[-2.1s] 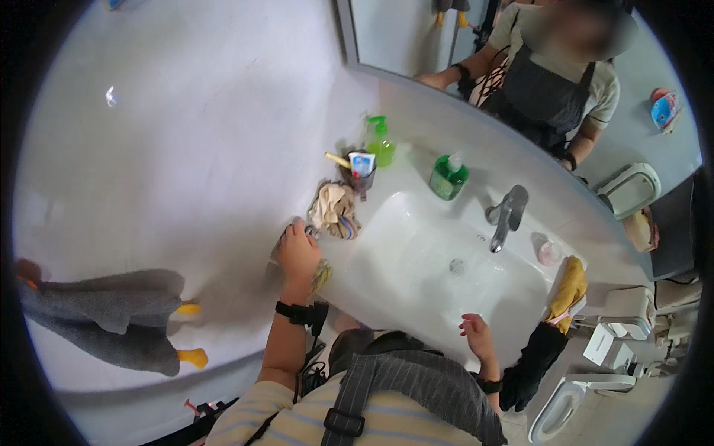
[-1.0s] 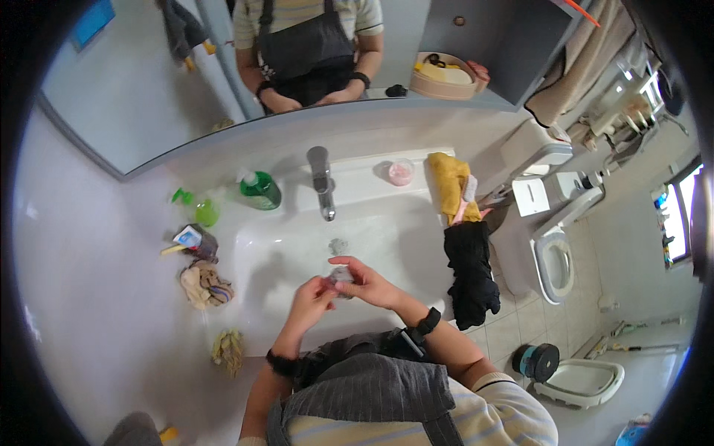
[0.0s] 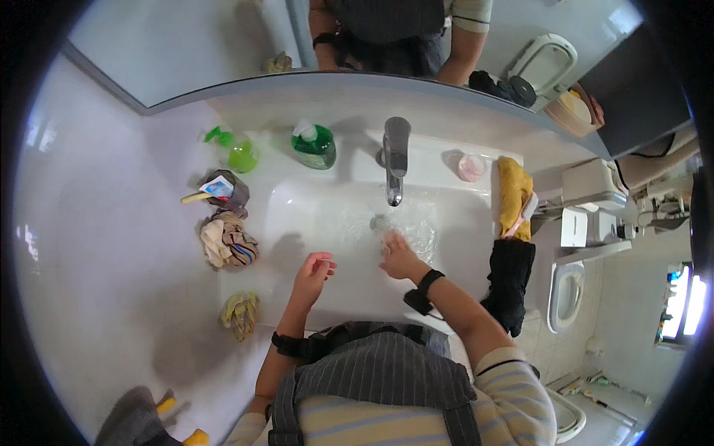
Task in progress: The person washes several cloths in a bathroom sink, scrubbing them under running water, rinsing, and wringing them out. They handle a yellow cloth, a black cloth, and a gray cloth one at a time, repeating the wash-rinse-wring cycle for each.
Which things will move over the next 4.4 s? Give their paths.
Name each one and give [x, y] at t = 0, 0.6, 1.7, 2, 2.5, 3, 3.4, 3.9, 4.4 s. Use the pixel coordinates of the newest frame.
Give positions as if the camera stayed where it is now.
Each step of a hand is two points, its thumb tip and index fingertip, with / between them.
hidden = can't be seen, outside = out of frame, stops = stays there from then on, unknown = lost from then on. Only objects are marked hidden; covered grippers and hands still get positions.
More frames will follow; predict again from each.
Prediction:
small gray cloth: [389, 237] [403, 239] [375, 269] [365, 262] [391, 243] [412, 240] [404, 218] [453, 222] hidden
left hand: [326, 264]/[330, 257] [319, 274]/[324, 269] [317, 280]/[321, 275] [317, 279]/[322, 273] [314, 279]/[320, 273] [308, 278]/[315, 272] [309, 280]/[316, 274] [314, 280]/[321, 275] [311, 284]/[316, 280]
right hand: [385, 261]/[378, 244] [400, 256]/[394, 235] [396, 281]/[377, 259] [392, 286]/[371, 270] [394, 287]/[375, 276] [422, 244]/[417, 232] [397, 239]/[396, 230] [457, 219]/[462, 211] [400, 228]/[399, 221]

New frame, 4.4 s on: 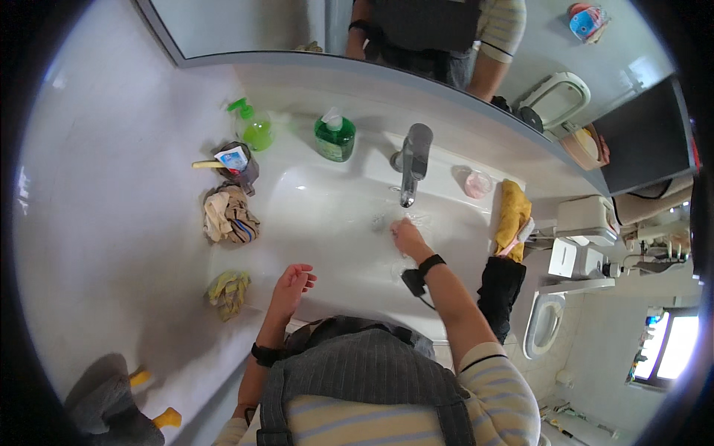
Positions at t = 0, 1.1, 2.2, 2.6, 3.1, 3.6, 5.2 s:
small gray cloth: hidden [400, 238] [364, 256] [368, 236] [356, 232] hidden hidden
left hand: [305, 273]/[311, 270] [377, 256]/[385, 230] [363, 266]/[369, 252] [365, 234]/[369, 231] [366, 239]/[370, 244] [362, 272]/[364, 273] [356, 271]/[355, 270]
right hand: [395, 231]/[395, 224] [418, 232]/[414, 224] [369, 266]/[365, 249] [373, 231]/[374, 230] [379, 244]/[381, 229] [357, 259]/[364, 251] [353, 252]/[364, 260]

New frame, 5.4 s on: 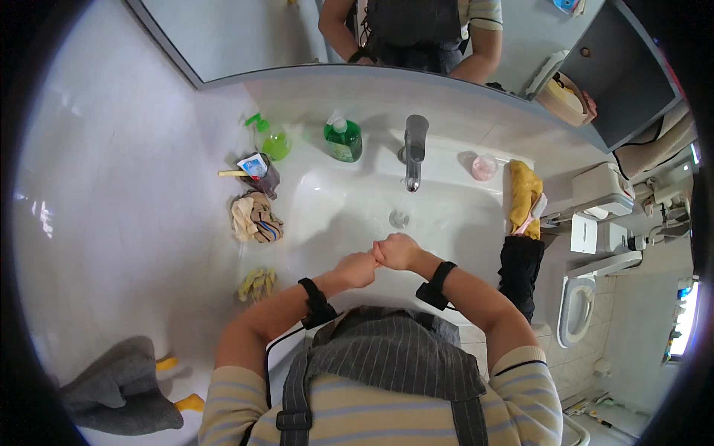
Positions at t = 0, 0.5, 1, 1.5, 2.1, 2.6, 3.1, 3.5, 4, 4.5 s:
small gray cloth: hidden [345, 252] [244, 255] stops
black cloth: [519, 274] [519, 274] [514, 275] [401, 222] [388, 215] [399, 213] [388, 215] [388, 212] stops
left hand: [371, 269]/[370, 268] [341, 262]/[331, 258] [247, 267]/[235, 264] [369, 231]/[364, 211] [390, 244]/[391, 220] [395, 228]/[390, 210] [406, 217]/[408, 216] [416, 207]/[417, 213] [403, 224]/[404, 221] [403, 228]/[406, 227]
right hand: [374, 247]/[385, 259] [406, 258]/[410, 246] [505, 299]/[530, 283] [430, 240]/[425, 215] [403, 237]/[408, 215] [432, 194]/[431, 195] [417, 136]/[408, 151] [425, 130]/[412, 142] [402, 211]/[402, 218] [405, 218]/[399, 226]

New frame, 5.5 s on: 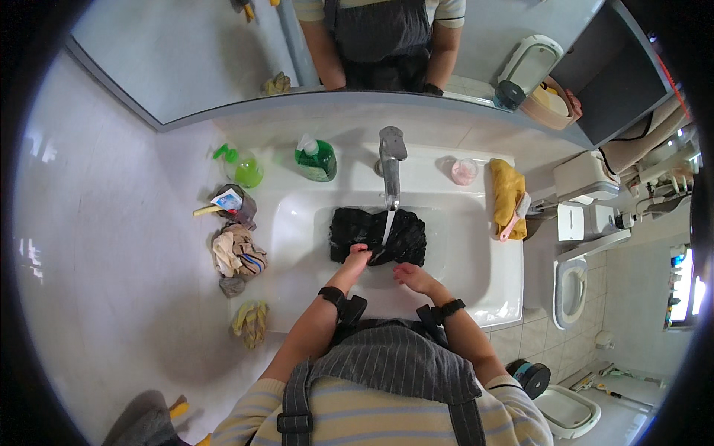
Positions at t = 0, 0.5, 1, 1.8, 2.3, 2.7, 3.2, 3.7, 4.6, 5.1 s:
left hand: [371, 252]/[366, 246] [364, 237]/[363, 231] [374, 251]/[357, 215] [364, 224]/[353, 207] [369, 264]/[375, 232] [374, 217]/[362, 204] [372, 258]/[374, 237] [360, 225]/[356, 212] [375, 223]/[370, 212] [374, 253]/[375, 230]
right hand: [396, 271]/[393, 272] [414, 169]/[415, 145] [404, 231]/[409, 206] [392, 243]/[397, 221] [391, 250]/[385, 239] [398, 234]/[393, 214] [388, 257]/[387, 232] [395, 237]/[393, 225] [386, 231]/[387, 221] [381, 252]/[390, 232]

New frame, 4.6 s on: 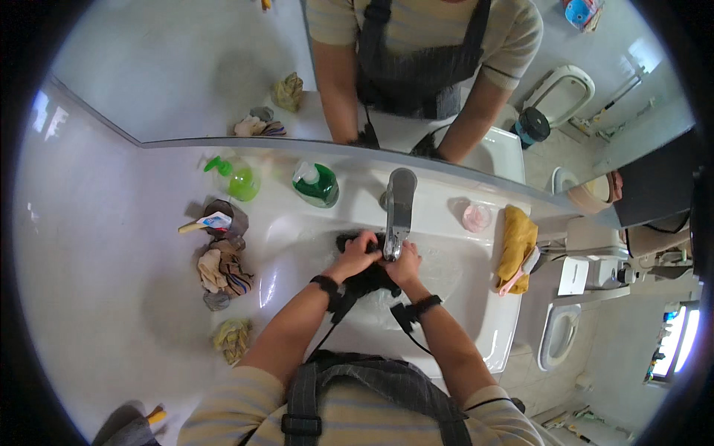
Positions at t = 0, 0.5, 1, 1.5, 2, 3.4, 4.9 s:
black cloth: [369, 265] [373, 268] [374, 274] [367, 285] [399, 295] [401, 295] [383, 329]
left hand: [374, 252]/[371, 239] [368, 282]/[373, 258] [356, 281]/[370, 261] [355, 296]/[362, 267] [395, 321]/[377, 262] [401, 297]/[395, 275] [395, 348]/[404, 324]
right hand: [384, 262]/[387, 251] [376, 281]/[388, 261] [402, 271]/[430, 261] [383, 267]/[391, 266] [376, 304]/[414, 291] [426, 315]/[447, 288] [421, 312]/[387, 310]

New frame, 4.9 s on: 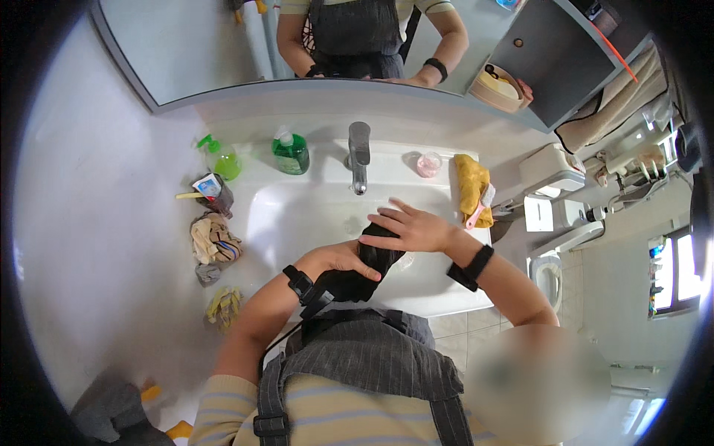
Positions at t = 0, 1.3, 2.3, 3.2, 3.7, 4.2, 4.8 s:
black cloth: [366, 263] [350, 243] [337, 253] [331, 212] [339, 207] [319, 204] [322, 202]
left hand: [381, 279]/[385, 261] [350, 259]/[355, 233] [359, 253]/[349, 233] [351, 228]/[354, 211] [332, 223]/[355, 205] [345, 213]/[347, 197] [356, 205]/[350, 182]
right hand: [397, 240]/[365, 236] [390, 240]/[374, 238] [357, 225]/[350, 222] [349, 250]/[344, 230] [367, 252]/[350, 237] [353, 233]/[378, 185] [352, 230]/[368, 186]

